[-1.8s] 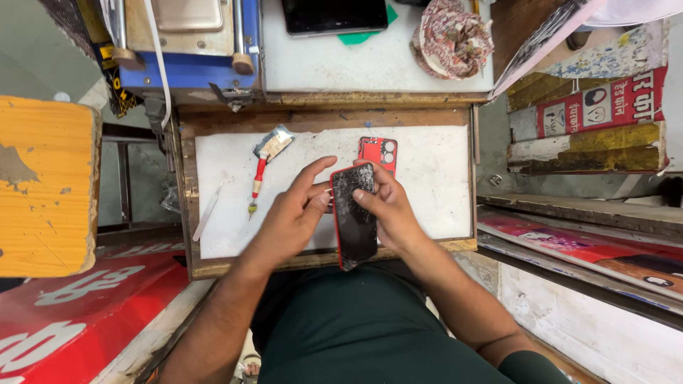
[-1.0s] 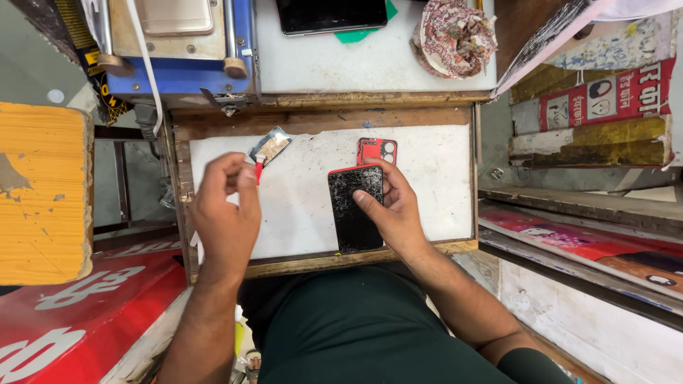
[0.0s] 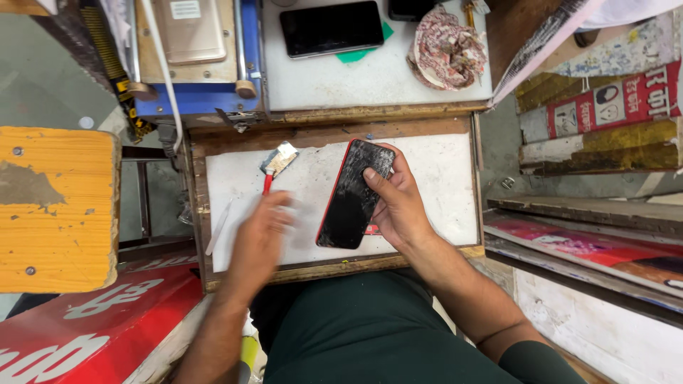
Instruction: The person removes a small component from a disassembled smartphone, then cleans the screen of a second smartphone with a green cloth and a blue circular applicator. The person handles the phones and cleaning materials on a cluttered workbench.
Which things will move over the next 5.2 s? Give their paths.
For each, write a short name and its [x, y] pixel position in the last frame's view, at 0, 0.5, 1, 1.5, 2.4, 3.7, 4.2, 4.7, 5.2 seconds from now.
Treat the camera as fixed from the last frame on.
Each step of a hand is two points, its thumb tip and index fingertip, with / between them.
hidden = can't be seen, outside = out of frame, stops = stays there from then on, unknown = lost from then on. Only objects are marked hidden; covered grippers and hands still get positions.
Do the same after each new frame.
red smartphone with cracked screen and exposed back: [354, 195] [338, 181] [344, 199] [353, 165] [365, 173] [335, 172] [332, 174] [332, 172] [333, 179]
left hand: [284, 214]/[289, 195] [310, 213]/[315, 192] [320, 209]/[325, 197] [325, 191]/[334, 175] [347, 210]/[336, 178] [297, 187]/[298, 166] [297, 190]/[296, 166] stops
right hand: [368, 173]/[373, 150] [370, 177]/[376, 139] [367, 186]/[369, 142] [355, 161]/[330, 149] [368, 170]/[348, 144] [330, 179]/[321, 174] [330, 179]/[318, 172] [332, 183]/[324, 182] [331, 187]/[326, 178]

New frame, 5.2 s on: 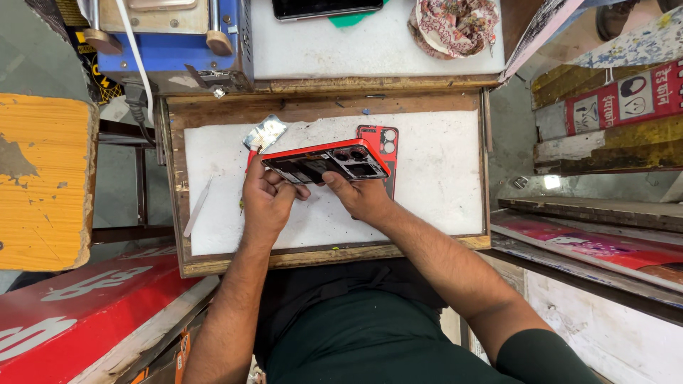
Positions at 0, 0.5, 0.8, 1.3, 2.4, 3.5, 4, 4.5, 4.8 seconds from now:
red smartphone with cracked screen and exposed back: [326, 164] [321, 181] [322, 176] [326, 159] [336, 142] [338, 164] [340, 144] [311, 161] [305, 155]
left hand: [290, 179]/[287, 151] [291, 180]/[285, 163] [291, 178]/[286, 162] [290, 184]/[288, 151] [289, 177]/[291, 159] [297, 179]/[294, 180] [276, 175]/[269, 155] [291, 186]/[293, 165] [288, 181]/[289, 160]
right hand: [322, 172]/[318, 164] [319, 193]/[312, 173] [319, 189]/[318, 179] [325, 168]/[319, 165] [340, 148]/[333, 141] [335, 176]/[339, 158] [352, 148]/[343, 133] [336, 161]/[335, 134] [347, 145]/[348, 107]

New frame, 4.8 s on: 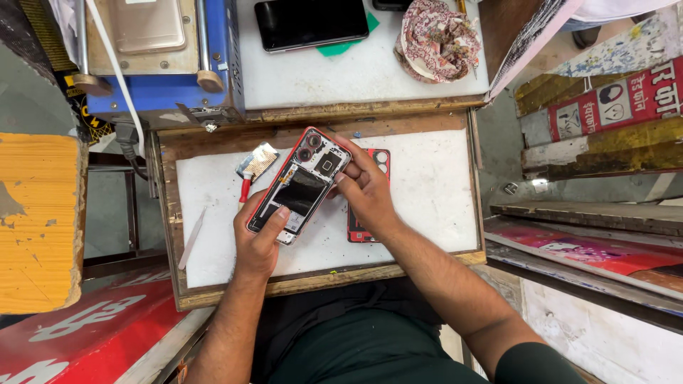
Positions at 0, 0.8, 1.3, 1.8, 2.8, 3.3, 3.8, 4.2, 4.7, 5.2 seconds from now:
red smartphone with cracked screen and exposed back: [299, 186] [314, 195] [312, 195] [312, 195] [306, 197] [308, 195] [307, 196] [307, 196] [306, 196] [298, 184]
left hand: [284, 212]/[283, 191] [305, 221]/[304, 202] [303, 219]/[302, 200] [300, 220]/[299, 202] [296, 219]/[296, 202] [296, 218]/[297, 201] [294, 218]/[297, 200] [295, 218]/[296, 201] [294, 216]/[296, 199] [293, 206]/[288, 187]
right hand: [340, 175]/[339, 137] [344, 168]/[349, 146] [341, 168]/[345, 145] [338, 167]/[341, 145] [336, 165]/[339, 144] [336, 164]/[339, 147] [338, 164]/[338, 145] [339, 164]/[338, 145] [343, 160]/[338, 144] [389, 191]/[396, 155]

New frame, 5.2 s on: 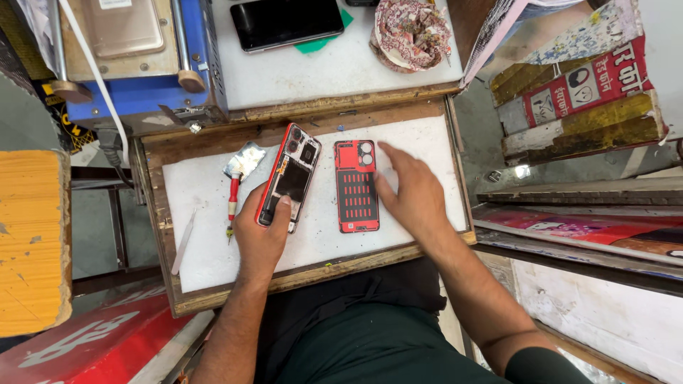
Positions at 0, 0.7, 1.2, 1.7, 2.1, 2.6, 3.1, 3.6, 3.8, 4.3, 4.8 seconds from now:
red smartphone with cracked screen and exposed back: [289, 178] [347, 179] [347, 179] [342, 178] [331, 176] [343, 174] stops
red phone back cover: [356, 186] [356, 186] [377, 181] [374, 182] [371, 188] [376, 192] [403, 187] [416, 177] [412, 184] [414, 181] [418, 174]
small foil-wrapped block: [244, 161] [244, 161] [244, 161] [244, 161] [244, 161] [258, 162] [254, 165] [249, 170] [238, 157] [305, 160] [281, 81]
metal tweezers: [184, 243] [184, 243] [197, 234] [210, 225] [221, 216] hidden hidden hidden [262, 189] [325, 182] [312, 128]
left hand: [286, 200]/[279, 183] [354, 212]/[341, 184] [224, 208]/[206, 191] [209, 236]/[196, 234] [208, 212]/[204, 203] [260, 170]/[235, 157] [255, 177]/[230, 169] [240, 172]/[227, 178] [243, 171]/[234, 178] [309, 180]/[312, 170] [296, 89]/[291, 70]
right hand: [378, 178]/[382, 143] [371, 211]/[375, 170] [375, 213]/[370, 180] [369, 205]/[373, 161] [349, 207]/[356, 160] [352, 193]/[366, 136] [405, 173]/[414, 125] [423, 158]/[421, 123] [410, 168]/[404, 145] [406, 159]/[396, 141] [411, 146]/[404, 126]

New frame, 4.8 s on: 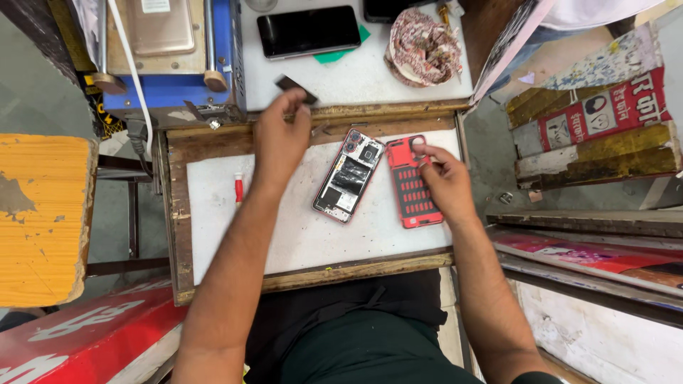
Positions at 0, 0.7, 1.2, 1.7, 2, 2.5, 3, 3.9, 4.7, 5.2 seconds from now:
red smartphone with cracked screen and exposed back: [349, 176] [349, 176] [349, 176] [349, 176] [349, 176] [349, 176] [349, 176] [351, 167] [247, 181] [247, 181]
red phone back cover: [414, 181] [413, 172] [423, 160] stops
gold smartphone with black screen: [161, 25] [161, 25] [161, 25] [161, 25] [161, 25] [150, 8] [146, 32] [405, 155] [338, 195] [348, 195]
thin green card: [339, 52] [339, 52] [339, 52] [347, 38] [327, 51] [326, 50] [348, 32] [338, 37] [338, 37] [338, 43]
small foil-wrapped block: [296, 90] [268, 90] stops
red precision screwdriver: [239, 190] [240, 196] [183, 189] [176, 202] [185, 214] stops
metal tweezers: [316, 130] [225, 213] [203, 196] [205, 204] [206, 209] stops
black smartphone with pinkish rim: [308, 32] [308, 32] [308, 32] [306, 23] [305, 23] [305, 25] [307, 18] stops
left hand: [309, 98]/[306, 80] [246, 215]/[219, 190] [212, 209]/[196, 187] [226, 217]/[214, 191] [247, 213]/[235, 194] [215, 63]/[179, 27] [193, 78]/[181, 56] [364, 212]/[343, 173] [313, 115]/[307, 95] [327, 51]/[324, 52]
right hand: [417, 159]/[412, 139] [400, 148]/[402, 129] [311, 68]/[327, 51] [327, 67]/[318, 43] [321, 63]/[338, 42] [333, 47]/[330, 34] [327, 40]/[326, 27] [418, 127]/[424, 111] [322, 199]/[321, 150] [329, 200]/[324, 151]

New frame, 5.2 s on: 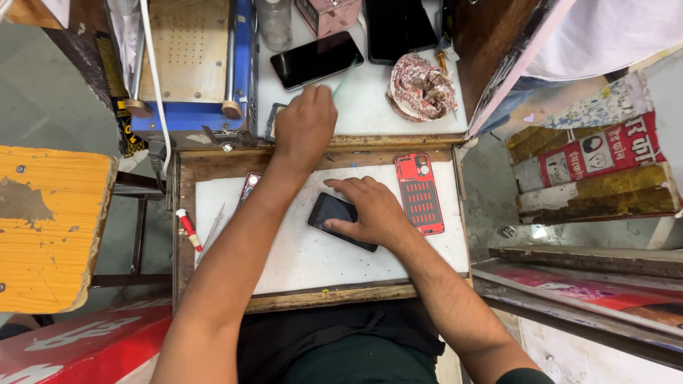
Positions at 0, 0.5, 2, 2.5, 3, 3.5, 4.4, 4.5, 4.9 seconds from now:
gold smartphone with black screen: [343, 222] [328, 218] [345, 203] [343, 203] [342, 206] [340, 206] [339, 218] [338, 219] [329, 222]
thin green card: [340, 85] [301, 193] [302, 174] [301, 169] [302, 176] [305, 176] [344, 174] [346, 175] [330, 171]
left hand: [331, 92]/[328, 93] [293, 216]/[283, 195] [302, 194]/[303, 188] [302, 187]/[305, 181] [305, 191]/[304, 187] [306, 191]/[302, 187] [329, 190]/[324, 182] [330, 190]/[324, 181] [318, 196]/[316, 188]
right hand: [326, 226]/[324, 180] [326, 235]/[314, 187] [362, 179]/[350, 161] [358, 177]/[343, 163] [356, 180]/[342, 166] [355, 182]/[341, 167] [346, 201]/[339, 183] [345, 201]/[337, 185] [346, 203]/[343, 182]

